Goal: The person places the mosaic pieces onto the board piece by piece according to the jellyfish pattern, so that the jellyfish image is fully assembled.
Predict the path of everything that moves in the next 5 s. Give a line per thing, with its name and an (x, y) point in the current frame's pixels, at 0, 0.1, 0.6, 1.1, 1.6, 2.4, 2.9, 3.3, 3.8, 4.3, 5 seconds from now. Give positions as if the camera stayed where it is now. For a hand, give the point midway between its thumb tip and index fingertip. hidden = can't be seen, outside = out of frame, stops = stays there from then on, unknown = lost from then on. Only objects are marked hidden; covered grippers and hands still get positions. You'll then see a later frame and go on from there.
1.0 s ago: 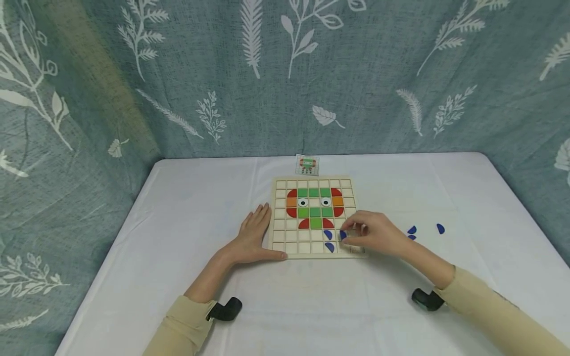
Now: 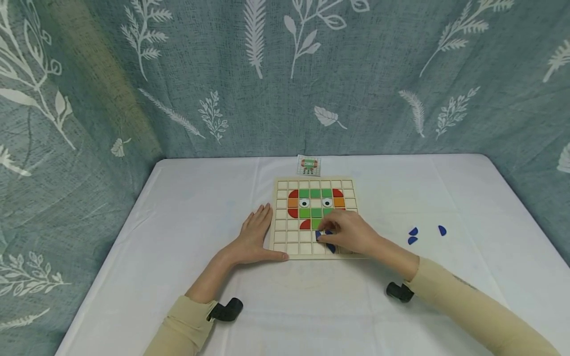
blue semicircle mosaic piece: (413, 231) (413, 231) (415, 229) (404, 228) (388, 228) (319, 248) stops
blue semicircle mosaic piece: (412, 239) (412, 239) (412, 239) (412, 239) (412, 239) (412, 239) (412, 239) (411, 240) (410, 240) (397, 237) (352, 232)
right hand: (308, 233) (317, 230) (393, 228) (385, 227) (372, 228) (306, 249) (306, 247) (350, 235) (390, 240) (381, 237) (338, 233)

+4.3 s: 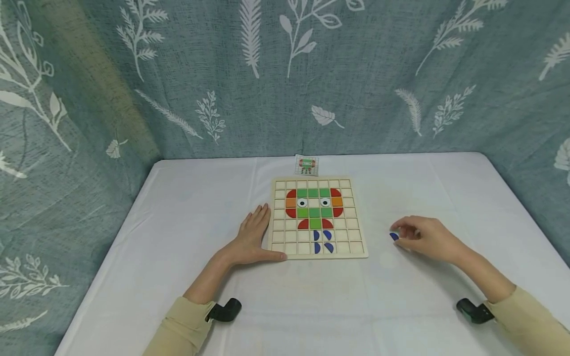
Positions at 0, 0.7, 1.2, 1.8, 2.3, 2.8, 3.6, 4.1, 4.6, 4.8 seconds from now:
blue semicircle mosaic piece: (395, 235) (350, 231) (305, 234) stops
blue semicircle mosaic piece: (440, 228) (440, 228) (440, 228) (440, 228) (433, 227) (428, 226) (373, 228) (307, 245) stops
right hand: (379, 235) (336, 233) (292, 235) (300, 228) (402, 215) (407, 224) (357, 229) (294, 246) (291, 247) (295, 240)

